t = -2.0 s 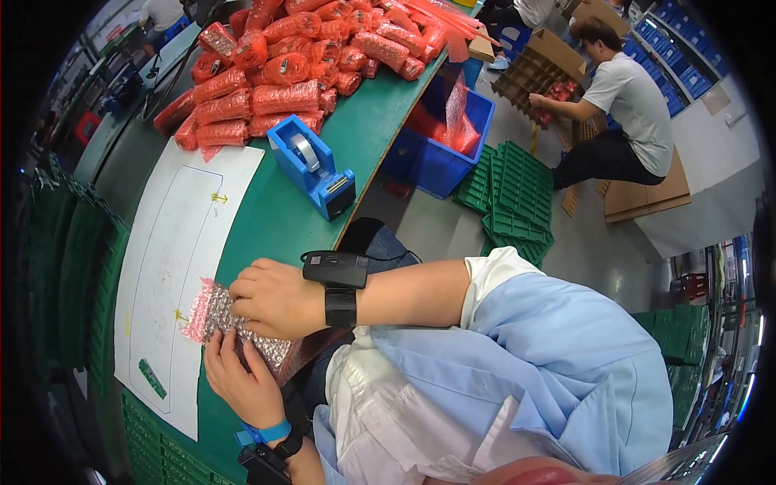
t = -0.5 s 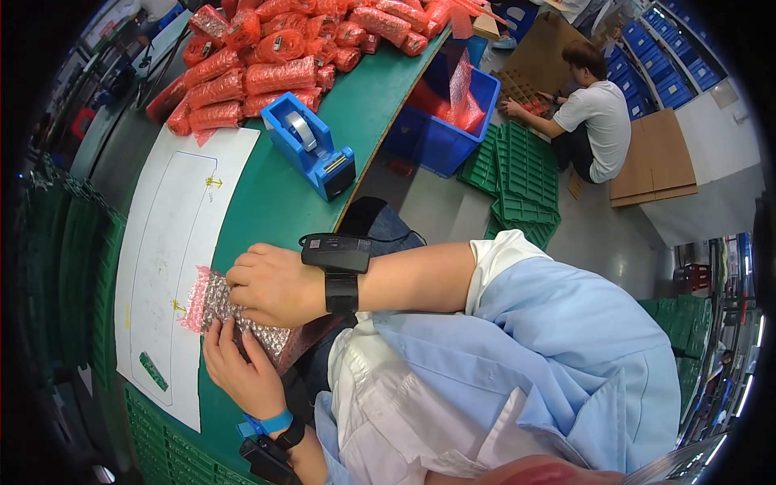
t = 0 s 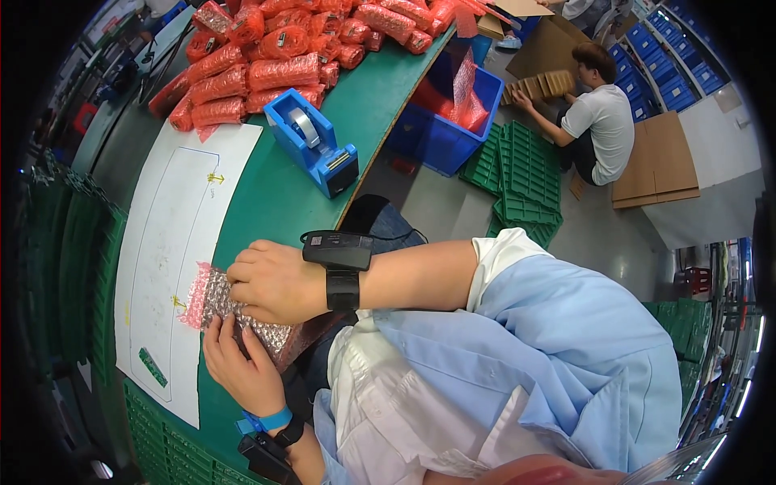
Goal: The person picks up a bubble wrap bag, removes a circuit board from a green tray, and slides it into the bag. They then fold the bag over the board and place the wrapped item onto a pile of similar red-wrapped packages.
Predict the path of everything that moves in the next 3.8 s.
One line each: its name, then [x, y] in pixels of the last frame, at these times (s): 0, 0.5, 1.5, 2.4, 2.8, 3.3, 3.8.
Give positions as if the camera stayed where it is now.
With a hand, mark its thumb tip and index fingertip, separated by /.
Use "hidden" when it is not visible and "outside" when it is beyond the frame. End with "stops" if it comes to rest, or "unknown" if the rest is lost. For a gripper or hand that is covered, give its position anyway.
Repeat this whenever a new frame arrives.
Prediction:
pink bubble wrap bag: [236, 312] [235, 308] [236, 309] [245, 293] stops
bunch of green circuit boards: hidden hidden hidden hidden hidden [226, 471] [240, 484]
right hand: [248, 313]/[240, 298] [248, 308]/[240, 293] [263, 307]/[240, 298] [258, 286]/[240, 278] stops

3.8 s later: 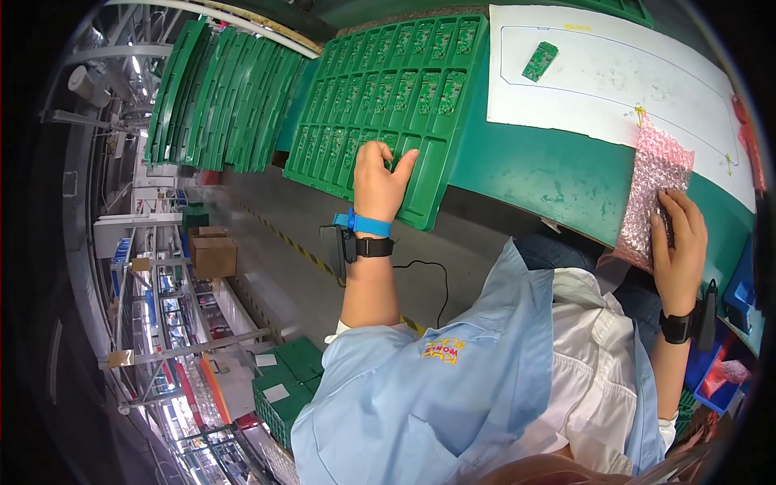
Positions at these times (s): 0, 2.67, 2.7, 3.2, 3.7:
bunch of green circuit boards: [392, 162] [350, 138] [349, 138] [343, 150] [315, 136]
left hand: [407, 154]/[392, 143] [364, 136]/[353, 127] [363, 135]/[352, 126] [362, 145]/[344, 145] [324, 103]/[308, 99]

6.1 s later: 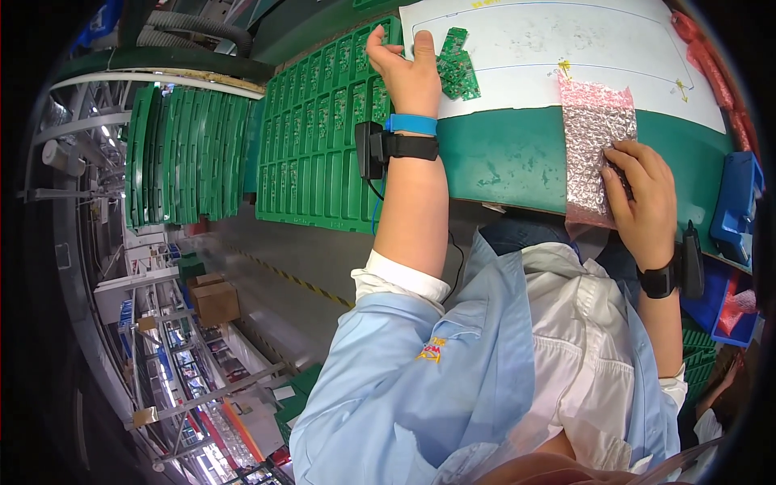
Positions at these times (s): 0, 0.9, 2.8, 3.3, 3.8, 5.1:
second bunch of green circuit boards: hidden hidden [283, 176] [258, 178] [258, 183] [262, 178]
left hand: [405, 34]/[391, 35] [252, 166]/[255, 154] [295, 169]/[284, 168] [257, 170]/[255, 174] [264, 172]/[253, 175] [270, 169]/[259, 175]

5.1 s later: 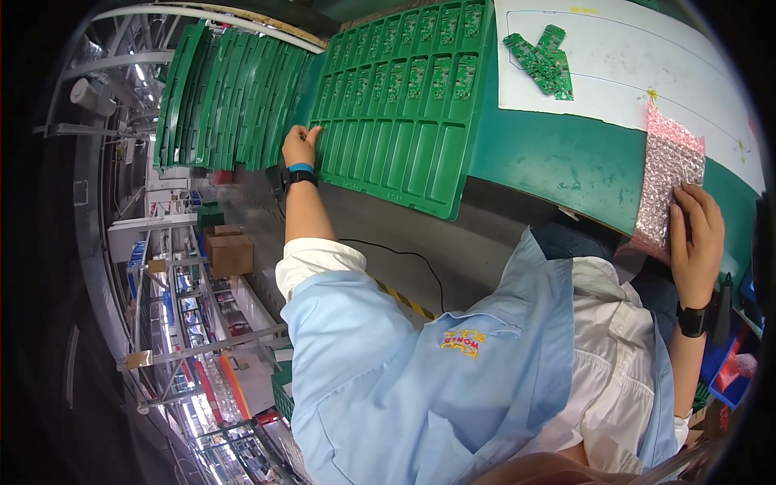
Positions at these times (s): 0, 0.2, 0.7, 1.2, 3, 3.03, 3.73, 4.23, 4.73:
pink bubble wrap bag: [668, 184] [664, 180] [668, 186] [665, 185] [670, 195] [671, 195] [672, 214] [669, 215] [675, 210]
second bunch of green circuit boards: [308, 136] [277, 138] [551, 119] [521, 50] stops
left hand: [318, 128]/[305, 131] [290, 125]/[279, 133] [585, 117]/[573, 116] [533, 30]/[491, 3] [649, 208]/[661, 189] [650, 208]/[662, 189] [653, 210]/[665, 184] [651, 210]/[656, 189] [662, 270]/[678, 219]
right hand: [681, 208]/[682, 192] [677, 205]/[679, 189] [677, 207]/[681, 194] [677, 203]/[680, 190] [699, 185]/[711, 174] [700, 179]/[712, 167] [694, 182]/[694, 170] [688, 227]/[684, 213] [689, 231]/[691, 219]

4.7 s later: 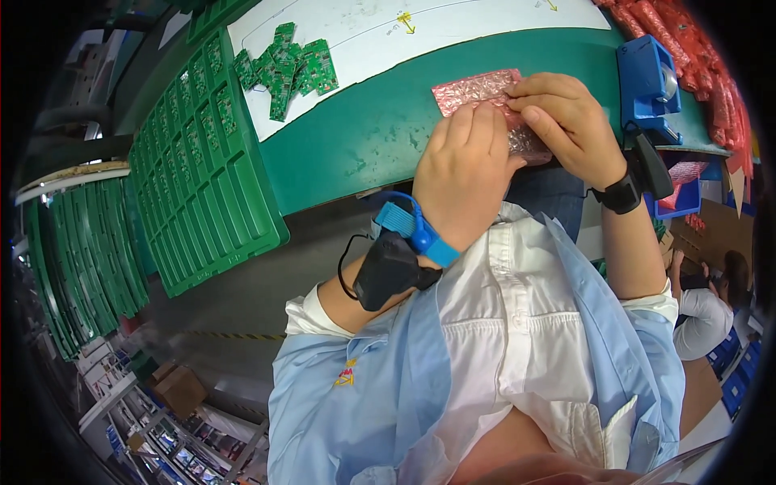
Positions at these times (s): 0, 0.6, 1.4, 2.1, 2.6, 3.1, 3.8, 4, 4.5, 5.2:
pink bubble wrap bag: [495, 107] [512, 115] [499, 113] [509, 117] [510, 118] [507, 116] [502, 120] [500, 123] [500, 124] [465, 117]
green circuit board: [320, 65] [320, 65] [474, 85] [476, 97] [481, 88] [476, 88] [473, 94] [476, 114] hidden hidden
left hand: [519, 170]/[503, 113] [518, 166]/[499, 115] [520, 171]/[503, 118] [512, 170]/[500, 114] [512, 171]/[502, 115] [507, 168]/[500, 111] [511, 183]/[500, 128] [505, 188]/[495, 130] [507, 190]/[493, 130] [509, 193]/[496, 130]
right hand: [523, 116]/[519, 103] [402, 68]/[379, 46] [484, 88]/[458, 56] [511, 96]/[501, 80] [512, 94]/[494, 68] [511, 95]/[489, 73] [497, 86]/[493, 72] [502, 102]/[505, 92] [489, 77]/[476, 62] [332, 59]/[324, 57]

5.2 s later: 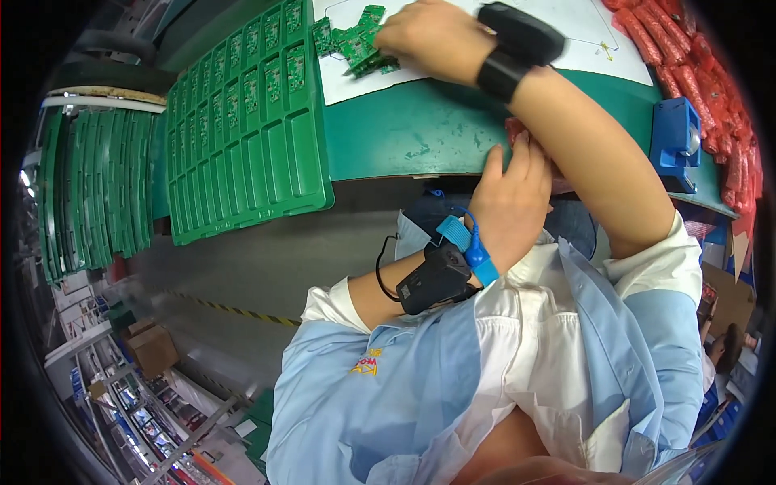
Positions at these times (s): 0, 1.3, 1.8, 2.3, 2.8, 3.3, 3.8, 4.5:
pink bubble wrap bag: [519, 133] [553, 157] [551, 157] [543, 145] stops
green circuit board: [370, 63] [535, 125] [537, 129] [526, 117] hidden hidden hidden hidden
green circuit board: hidden [394, 44] [394, 44] [394, 44] [394, 44] [394, 44] [409, 36] [571, 98]
left hand: [542, 210]/[544, 151] [538, 207]/[543, 153] [541, 207]/[545, 167] [537, 206]/[538, 160] stops
right hand: [417, 48]/[407, 46] [557, 124]/[543, 108] [556, 130]/[537, 106] [549, 119]/[546, 105] [560, 135]/[550, 121] [426, 37]/[410, 11] [446, 34]/[436, 28] [575, 116]/[569, 63]

